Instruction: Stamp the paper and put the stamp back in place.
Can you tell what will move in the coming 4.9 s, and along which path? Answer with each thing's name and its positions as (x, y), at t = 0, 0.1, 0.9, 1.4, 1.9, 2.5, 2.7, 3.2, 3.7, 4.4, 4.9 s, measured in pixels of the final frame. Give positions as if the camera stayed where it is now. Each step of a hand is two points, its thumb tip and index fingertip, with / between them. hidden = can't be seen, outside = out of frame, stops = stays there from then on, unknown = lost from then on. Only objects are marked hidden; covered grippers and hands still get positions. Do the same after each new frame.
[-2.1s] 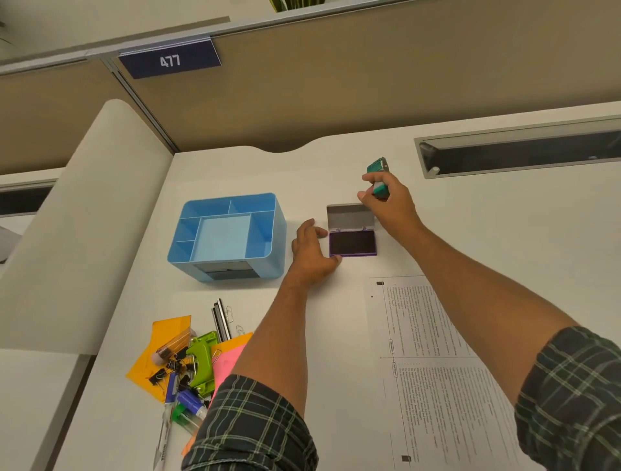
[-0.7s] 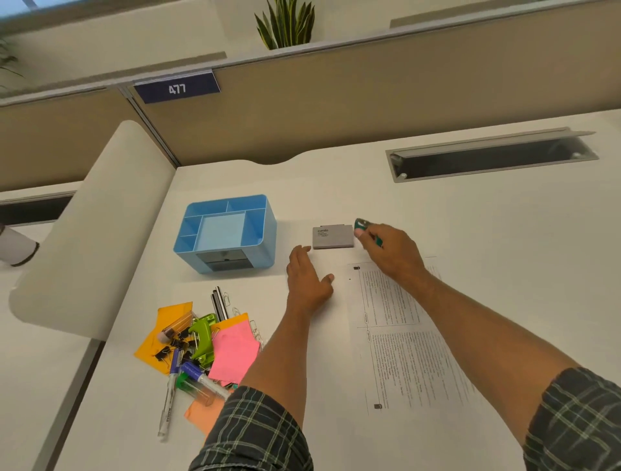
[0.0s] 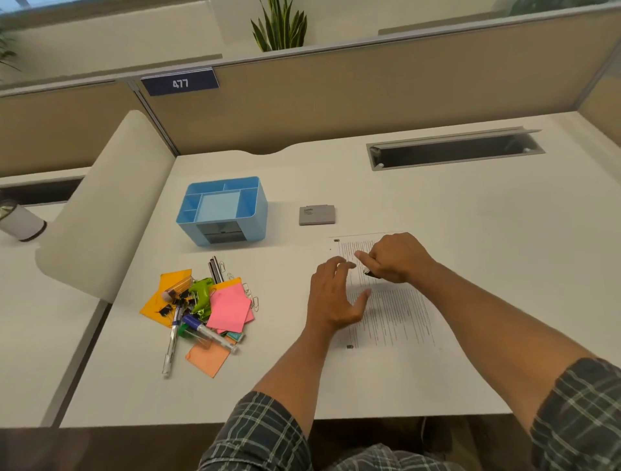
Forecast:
teal rubber stamp: (370, 271) (371, 272) (381, 272) (387, 281) (407, 300) (413, 333) (413, 335) (415, 336) (413, 337) hidden hidden
left hand: (369, 291)/(353, 268) (368, 284)/(358, 267) (376, 275)/(374, 266) (391, 283)/(387, 276) (404, 316)/(386, 269) (388, 324)/(379, 275) (388, 321)/(379, 273) (387, 321)/(380, 273) (386, 321)/(380, 273) (392, 283)/(388, 263) (464, 299)/(463, 279)
right hand: (357, 249)/(385, 270) (358, 250)/(386, 270) (360, 250)/(385, 270) (366, 253)/(395, 274) (388, 267)/(416, 291) (394, 297)/(428, 321) (395, 299)/(430, 323) (396, 301)/(430, 324) (395, 300)/(428, 324) (402, 301)/(427, 326) (404, 305)/(408, 286)

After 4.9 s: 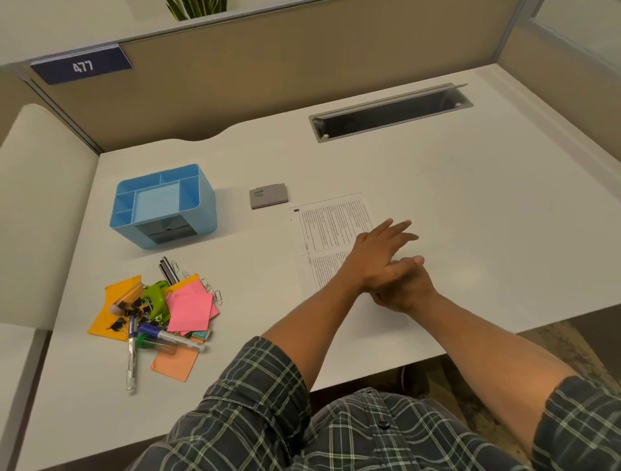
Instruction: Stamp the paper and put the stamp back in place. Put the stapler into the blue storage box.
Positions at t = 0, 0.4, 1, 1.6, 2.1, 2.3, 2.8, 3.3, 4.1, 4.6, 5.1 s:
teal rubber stamp: hidden hidden hidden (368, 271) (345, 227) (329, 219) (297, 204) (273, 192) (268, 187) stops
left hand: (418, 253)/(415, 235) (421, 258)/(418, 242) (410, 246)/(404, 238) (362, 234)/(360, 234) (336, 223)/(327, 230) (325, 225)/(322, 238) (292, 221)/(298, 225) (272, 204)/(274, 203) (270, 201)/(269, 196) (267, 205)/(262, 199) (262, 222)/(263, 222)
right hand: (365, 270)/(367, 251) (366, 271)/(370, 253) (374, 269)/(382, 269) (369, 244)/(384, 265) (351, 229)/(349, 235) (335, 231)/(329, 230) (298, 223)/(292, 216) (274, 203)/(274, 200) (280, 200)/(269, 198) (283, 202)/(271, 194) (279, 214)/(276, 210)

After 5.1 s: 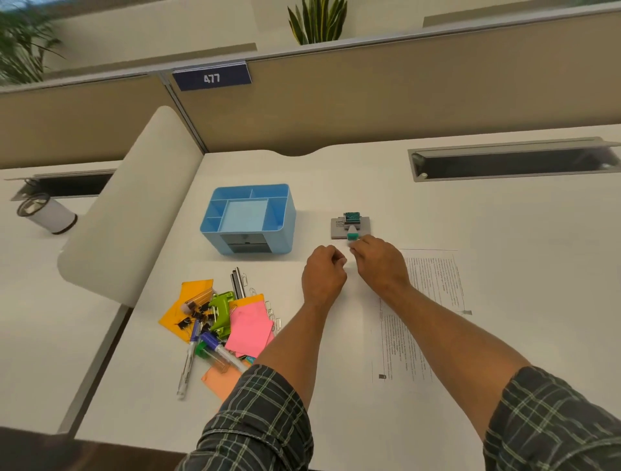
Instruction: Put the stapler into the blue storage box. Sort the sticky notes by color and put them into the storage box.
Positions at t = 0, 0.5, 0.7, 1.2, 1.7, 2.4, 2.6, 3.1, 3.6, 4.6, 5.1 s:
lime green stapler: (221, 314) (221, 314) (221, 314) (219, 306) (216, 298) (224, 266) (230, 244) (251, 210) (273, 205) (274, 222) (273, 223)
left hand: (340, 259)/(341, 259) (282, 289)/(275, 289) (237, 305)/(224, 296) (220, 309)/(220, 308) (227, 302)/(206, 287) (243, 281)/(229, 258) (245, 260)/(237, 236) (265, 235)/(244, 205) (265, 256)/(251, 224) (267, 262)/(252, 226) (276, 305)/(259, 279)
right hand: (359, 255)/(357, 250) (288, 284)/(289, 280) (258, 296)/(252, 291) (220, 301)/(230, 309) (225, 302)/(230, 300) (231, 278)/(237, 272) (232, 252)/(248, 245) (246, 211)/(257, 196) (271, 195)/(280, 187) (276, 222)/(287, 210) (270, 302)/(272, 286)

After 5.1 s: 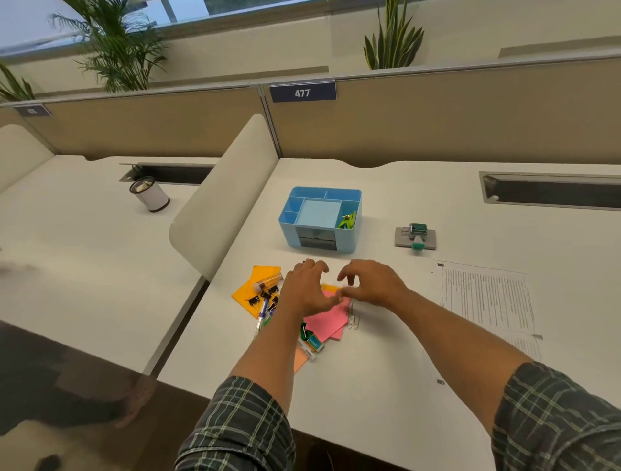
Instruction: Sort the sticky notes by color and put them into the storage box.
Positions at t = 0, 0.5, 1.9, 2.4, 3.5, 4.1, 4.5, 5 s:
pink sticky notes: (328, 320) (330, 307) (313, 278) (317, 288) (317, 289) (302, 279) (247, 287) (250, 309)
yellow-orange sticky notes: (330, 289) (330, 289) (337, 284) (338, 282) (342, 301) (305, 255) (257, 294) (259, 308)
left hand: (342, 296)/(327, 271) (334, 325)/(321, 289) (304, 276)/(305, 282) (310, 280)/(310, 283) (311, 280)/(310, 282) (294, 272)/(288, 268) (224, 287)/(236, 288) (234, 300)/(237, 291)
right hand: (337, 292)/(339, 279) (333, 323)/(341, 294) (337, 278)/(343, 264) (341, 295)/(346, 275) (347, 278)/(346, 276) (317, 253)/(317, 251) (269, 288)/(259, 267) (262, 294)/(264, 294)

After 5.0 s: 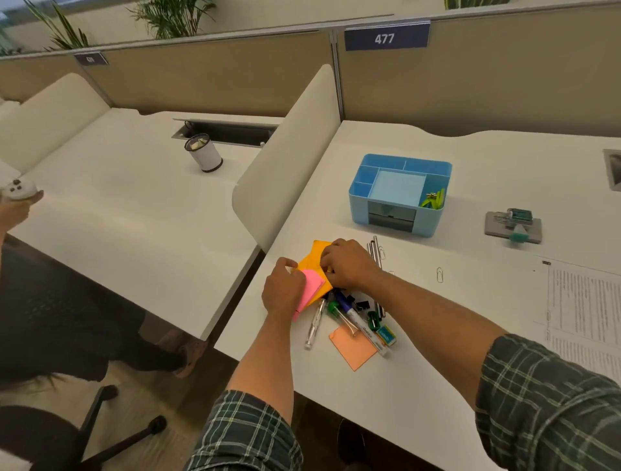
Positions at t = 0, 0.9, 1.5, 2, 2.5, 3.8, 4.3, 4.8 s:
pink sticky notes: (309, 287) (312, 289) (310, 286) (313, 271) (325, 259) (307, 257) (333, 259) (339, 262)
yellow-orange sticky notes: (322, 288) (325, 292) (323, 298) (329, 275) (339, 261) (312, 269) (346, 247) (356, 253)
yellow-orange sticky notes: (315, 257) (324, 257) (332, 259) (361, 224) (359, 243) (359, 235) (351, 237) (362, 233)
left hand: (294, 277)/(297, 267) (314, 270)/(295, 272) (304, 258)/(298, 264) (297, 235)/(292, 241) (324, 222)/(320, 228) (301, 235)/(313, 245) (326, 237)/(323, 254) (306, 234)/(308, 247)
right hand: (325, 273)/(325, 274) (329, 274)/(339, 239) (338, 253)/(343, 238) (369, 206)/(373, 206) (362, 226)/(366, 226) (388, 231)/(389, 227) (364, 237)/(360, 237) (376, 249)/(372, 238)

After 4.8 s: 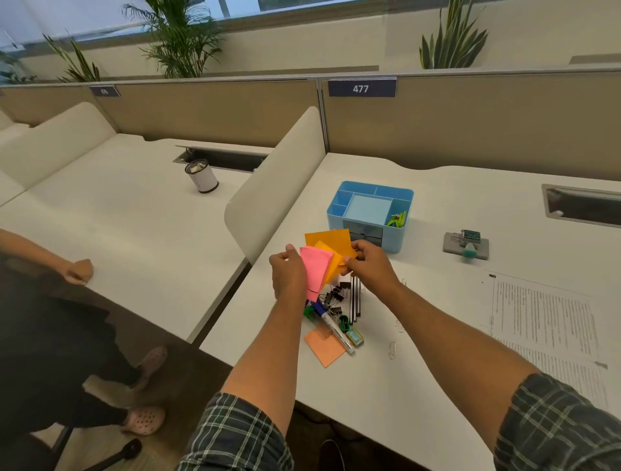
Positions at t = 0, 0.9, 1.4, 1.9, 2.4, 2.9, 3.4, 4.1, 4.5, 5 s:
pink sticky notes: (314, 270) (286, 273) (260, 313) (273, 331) (289, 332) (289, 332) (290, 326) (336, 245) (358, 219) (354, 213)
yellow-orange sticky notes: (330, 262) (302, 261) (270, 298) (281, 336) (296, 337) (295, 339) (301, 327) (344, 229) (370, 200) (370, 194)
yellow-orange sticky notes: (331, 242) (297, 249) (272, 288) (292, 327) (307, 327) (305, 327) (308, 315) (346, 216) (373, 188) (371, 183)
salmon sticky notes: (325, 345) (325, 345) (325, 345) (325, 345) (325, 348) (328, 343) (334, 328) (362, 231) (400, 183) (391, 173)
left hand: (287, 244)/(289, 257) (284, 262)/(276, 256) (258, 293)/(262, 300) (300, 307)/(283, 315) (311, 304)/(296, 314) (310, 304)/(297, 315) (310, 291)/(290, 305) (341, 206)/(343, 230) (355, 184)/(352, 202) (353, 181)/(350, 198)
right hand: (347, 259)/(344, 250) (311, 253)/(304, 245) (298, 300)/(300, 291) (314, 305)/(308, 293) (330, 350)/(319, 324) (330, 327)/(315, 318) (336, 316)/(331, 310) (370, 229)/(372, 221) (409, 175)/(412, 177) (397, 169)/(400, 167)

